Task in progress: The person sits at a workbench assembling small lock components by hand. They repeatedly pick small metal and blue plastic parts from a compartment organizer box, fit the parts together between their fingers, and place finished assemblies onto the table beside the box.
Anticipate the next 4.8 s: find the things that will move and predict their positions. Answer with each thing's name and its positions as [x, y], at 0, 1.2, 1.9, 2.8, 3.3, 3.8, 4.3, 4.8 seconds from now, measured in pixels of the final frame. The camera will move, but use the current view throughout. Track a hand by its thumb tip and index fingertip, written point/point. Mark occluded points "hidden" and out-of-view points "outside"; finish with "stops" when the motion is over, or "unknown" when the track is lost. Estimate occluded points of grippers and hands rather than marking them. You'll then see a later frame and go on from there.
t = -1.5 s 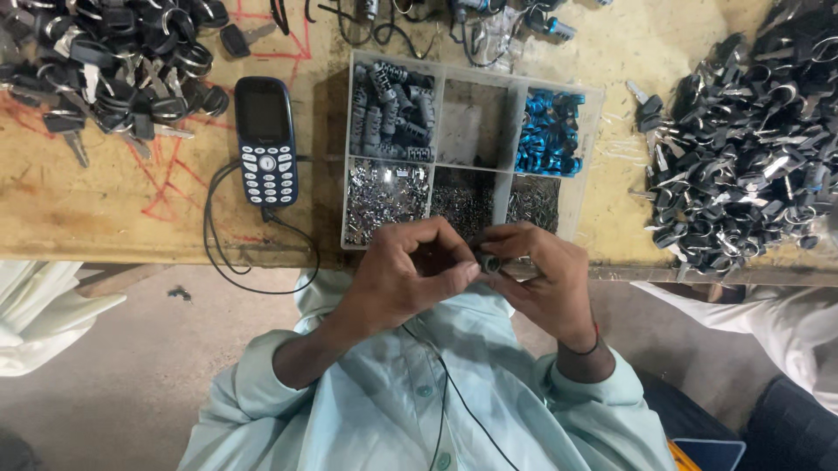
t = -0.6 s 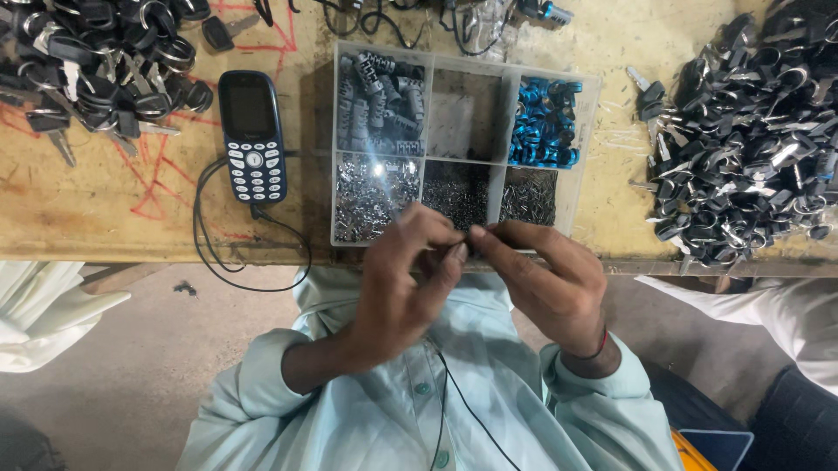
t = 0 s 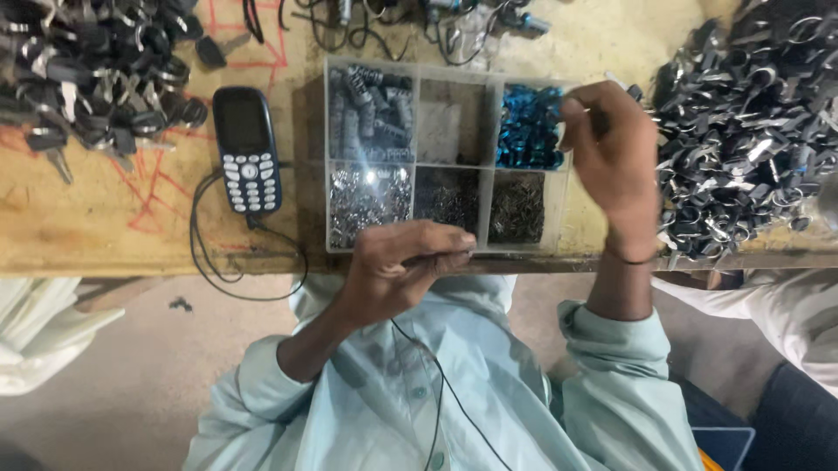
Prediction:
grey lock cylinder: hidden [472, 272] [462, 254] [596, 142] stops
blue lock cap: hidden hidden [473, 253] [597, 154] stops
pair of black-headed keys on a ring: [628, 102] [628, 102] [510, 246] [599, 182] stops
tiny metal shutter plate: hidden hidden hidden hidden hidden [367, 244] [454, 231] [459, 235]
left hand: [463, 258]/[465, 243] [459, 275]/[480, 252] [446, 254]/[470, 231] [385, 230]/[377, 217] [383, 225]/[373, 217] [380, 244]/[366, 237] [439, 238]/[449, 224] [447, 239]/[451, 224]
right hand: [559, 106]/[559, 111] [480, 272]/[475, 222] [523, 233]/[518, 226] [586, 202]/[597, 161] [452, 211]/[453, 196] [479, 209]/[479, 206] [478, 219]/[478, 214] [470, 234]/[474, 225]

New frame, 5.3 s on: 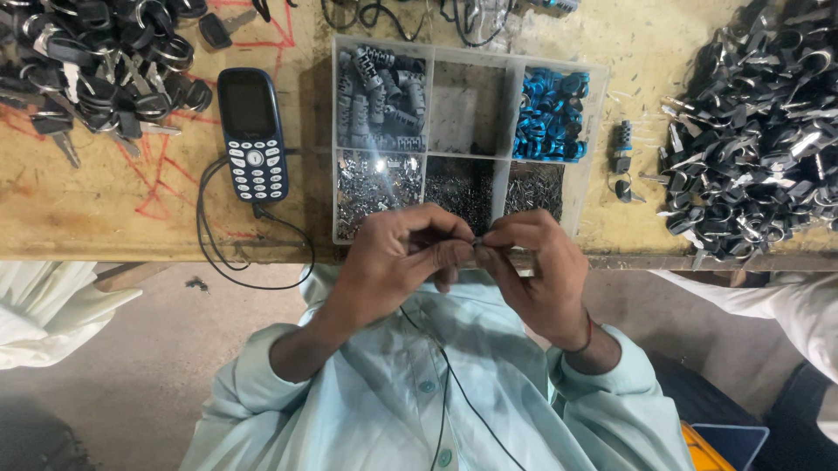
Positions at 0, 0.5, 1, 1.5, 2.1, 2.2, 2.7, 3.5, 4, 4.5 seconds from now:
tiny metal shutter plate: [475, 242] [464, 245] [471, 248] [477, 259] [488, 265] [490, 268] [512, 248] [547, 240] [532, 242] [532, 246]
left hand: [467, 250]/[469, 246] [462, 247]/[459, 243] [464, 251]/[459, 244] [471, 260]/[466, 252] [483, 269]/[478, 262] [485, 272]/[481, 265] [501, 251]/[508, 244] [540, 241]/[542, 234] [538, 251]/[534, 236] [524, 248]/[530, 241]
right hand: [479, 251]/[498, 229] [526, 223]/[533, 211] [517, 210]/[528, 201] [549, 211]/[554, 198] [560, 208]/[562, 202] [564, 208]/[561, 207] [521, 253]/[524, 245] [552, 245]/[562, 238] [538, 248]/[550, 242] [544, 260]/[568, 227]

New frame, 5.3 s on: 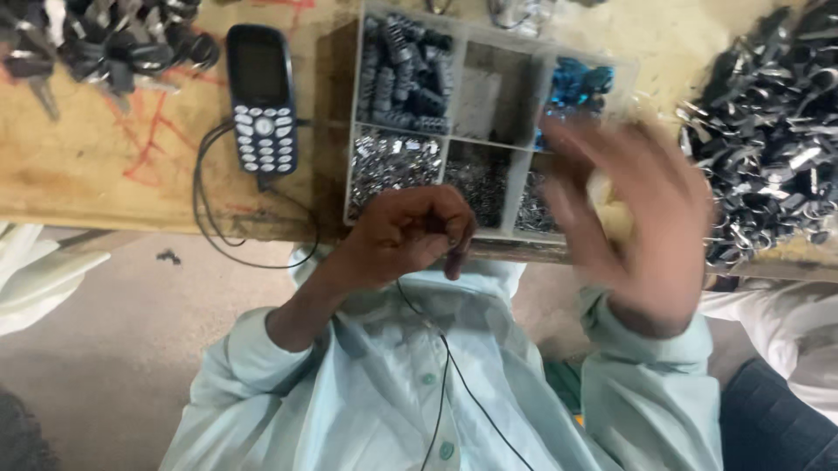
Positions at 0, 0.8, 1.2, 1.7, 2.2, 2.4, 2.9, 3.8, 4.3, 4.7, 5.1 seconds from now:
grey lock cylinder: [639, 132] [639, 132] [639, 132] [639, 132] [639, 132] [639, 132] [639, 132] [565, 182] [568, 180] [538, 189] [488, 186]
blue lock cap: [635, 148] [635, 148] [635, 148] [635, 148] [635, 148] [635, 148] [635, 148] [577, 184] [573, 188] [549, 193] [502, 188]
pair of black-headed keys on a ring: [634, 174] [634, 174] [634, 174] [634, 174] [634, 174] [634, 174] [634, 174] [576, 219] [570, 223] [561, 226] [533, 208]
grey lock cylinder: hidden [495, 227] [484, 227] [489, 230] [482, 221] [492, 215] [484, 235] [493, 243] [490, 242] [490, 237] [483, 249]
blue lock cap: hidden hidden hidden hidden [594, 94] [573, 167] [493, 237] [509, 246] [506, 243] [507, 239] [498, 250]
left hand: [447, 243]/[449, 242] [477, 231]/[468, 227] [481, 232]/[463, 230] [484, 242]/[491, 223] [476, 228]/[481, 219] [476, 232]/[489, 222] [469, 261]/[485, 237] [486, 244]/[512, 223] [485, 248]/[507, 221] [482, 246]/[505, 218] [497, 267]/[503, 234]
right hand: [523, 179]/[521, 128] [502, 228]/[500, 207] [513, 236]/[496, 210] [535, 194]/[537, 171] [585, 99]/[593, 92] [581, 171]/[571, 162] [499, 247]/[502, 216] [589, 244]/[608, 211] [546, 266]/[598, 233] [543, 256]/[598, 234] [517, 247]/[582, 201]

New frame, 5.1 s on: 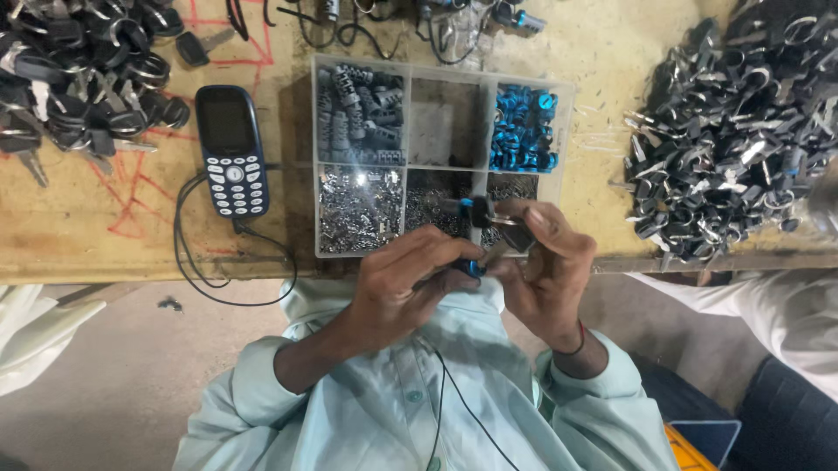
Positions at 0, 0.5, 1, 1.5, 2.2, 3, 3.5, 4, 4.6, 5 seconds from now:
grey lock cylinder: [452, 207] [452, 227] [451, 233] [447, 219] hidden hidden hidden hidden hidden hidden
blue lock cap: [466, 208] [466, 229] [466, 228] [458, 220] hidden hidden hidden hidden hidden hidden
pair of black-headed keys on a ring: [500, 224] [488, 242] [494, 248] [486, 248] hidden hidden hidden hidden hidden hidden
grey lock cylinder: [457, 267] [455, 265] [467, 288] [463, 269] hidden hidden hidden hidden hidden hidden
blue lock cap: [471, 267] [470, 264] [482, 289] [478, 267] hidden hidden hidden hidden hidden hidden
tiny metal shutter plate: hidden hidden hidden hidden hidden [367, 232] [379, 221] [380, 226] [461, 247] [462, 251]
left hand: [473, 283]/[472, 251] [456, 273]/[460, 248] [472, 300]/[472, 276] [471, 278]/[472, 255] [409, 236]/[407, 208] [366, 238]/[352, 232] [361, 235]/[374, 214] [364, 237]/[375, 219] [444, 252]/[449, 235] [448, 260]/[454, 242]
right hand: [491, 262]/[541, 213] [465, 292]/[508, 234] [468, 300]/[513, 219] [468, 287]/[512, 242] [540, 240]/[554, 212] outside [469, 237]/[479, 228] [463, 227]/[466, 215] [474, 241]/[461, 246] [468, 247]/[464, 246]

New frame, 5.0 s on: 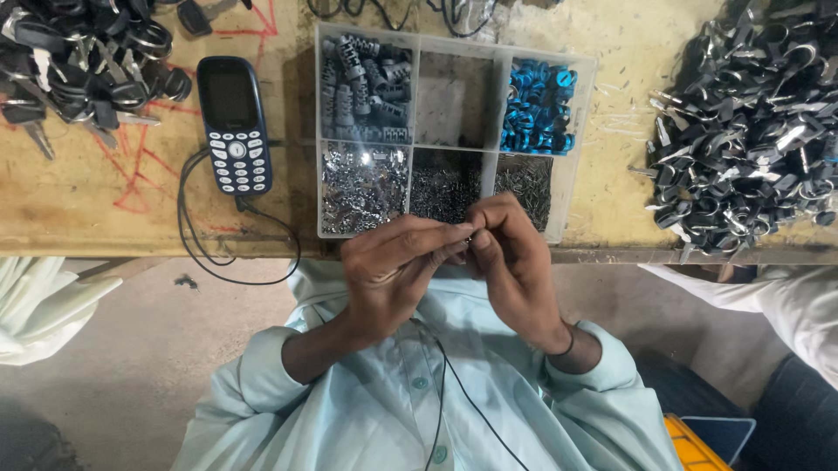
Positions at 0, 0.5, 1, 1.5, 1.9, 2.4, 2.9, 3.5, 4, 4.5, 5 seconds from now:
grey lock cylinder: hidden hidden hidden hidden hidden hidden hidden hidden [398, 113] [476, 223] [468, 239]
tiny metal shutter plate: [470, 235] [461, 237] [463, 243] [477, 251] [484, 252] [486, 239] [487, 250] [440, 258] [458, 257] [450, 265] [459, 246]
left hand: [455, 245]/[462, 226] [453, 246]/[454, 233] [458, 247]/[457, 235] [474, 254]/[472, 245] [479, 255]/[477, 246] [478, 242]/[485, 230] [475, 257]/[478, 246] [434, 259]/[443, 254] [448, 264]/[452, 254] [436, 266]/[438, 257] [455, 252]/[446, 245]
right hand: [477, 232]/[473, 230] [472, 235]/[480, 191] [529, 210]/[536, 204] [547, 198]/[555, 192] [556, 197]/[556, 201] [501, 239]/[512, 235] [496, 249]/[507, 246] [425, 141]/[431, 127] [418, 137]/[411, 104] [474, 238]/[472, 204] [488, 238]/[475, 225]

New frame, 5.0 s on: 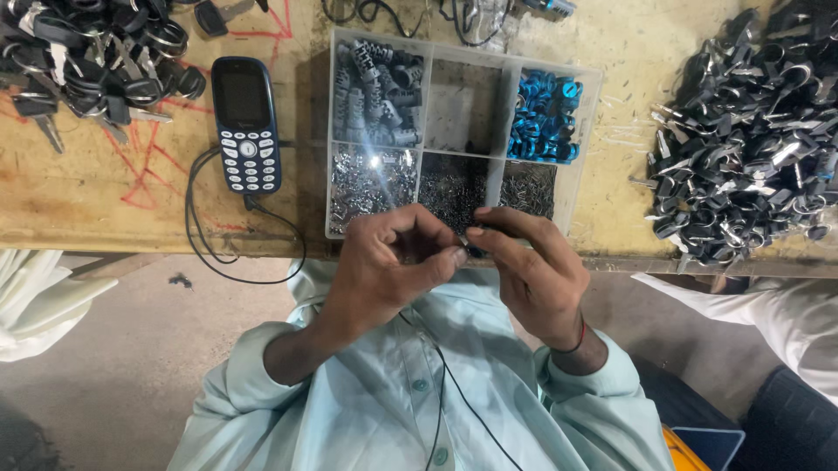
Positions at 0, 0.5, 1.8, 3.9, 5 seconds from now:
grey lock cylinder: [471, 245] [474, 243] [467, 236] [487, 271] hidden
blue lock cap: hidden hidden [512, 225] [498, 271] hidden
pair of black-headed keys on a ring: hidden hidden hidden [698, 160] [531, 282]
left hand: [458, 257]/[450, 249] [471, 253]/[474, 228] [459, 254]/[467, 244] [492, 274]/[502, 254] [468, 287]/[494, 262]
right hand: [491, 244]/[480, 231] [472, 256]/[486, 220] [512, 225]/[512, 208] [669, 181]/[692, 152] [526, 299]/[501, 256]

